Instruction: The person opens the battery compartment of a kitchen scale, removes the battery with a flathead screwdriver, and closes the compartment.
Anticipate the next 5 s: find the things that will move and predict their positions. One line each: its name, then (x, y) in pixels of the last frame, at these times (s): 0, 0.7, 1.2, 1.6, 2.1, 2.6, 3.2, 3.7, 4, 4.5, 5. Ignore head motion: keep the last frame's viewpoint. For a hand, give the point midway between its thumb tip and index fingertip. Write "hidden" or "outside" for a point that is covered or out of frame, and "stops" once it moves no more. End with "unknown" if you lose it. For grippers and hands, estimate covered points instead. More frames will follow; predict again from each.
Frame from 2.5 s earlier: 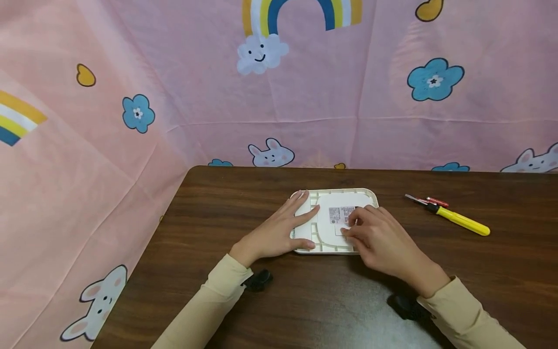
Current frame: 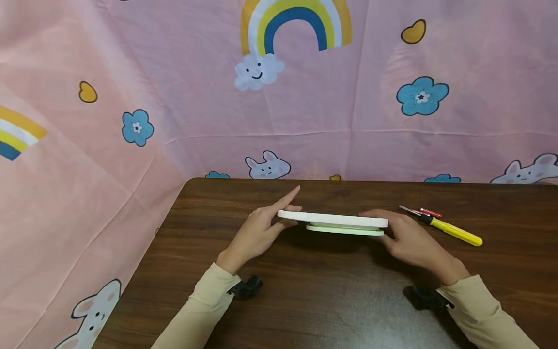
white digital kitchen scale: (335, 222) (333, 218) (334, 227) (335, 233) stops
left hand: (285, 204) (285, 212) (290, 220) (291, 224) (290, 224) (294, 220) (296, 216) (293, 226) (293, 221) (294, 223) (289, 225)
right hand: (358, 225) (359, 216) (360, 212) (359, 212) (358, 213) (352, 231) (351, 240) (357, 235) (357, 235) (360, 229) (367, 227)

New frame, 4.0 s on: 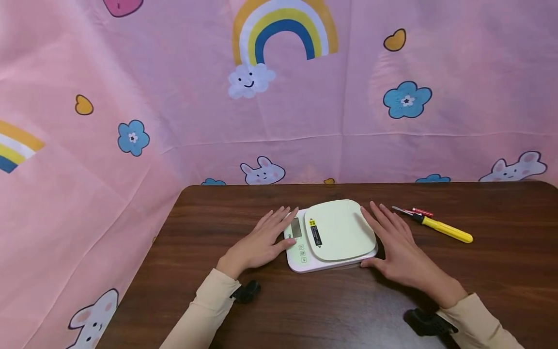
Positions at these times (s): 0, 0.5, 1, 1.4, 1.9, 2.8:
left hand: (288, 224) (289, 226) (284, 228) (284, 229) (285, 241) (302, 267)
right hand: (351, 236) (354, 229) (360, 228) (347, 250) (344, 237) (343, 210)

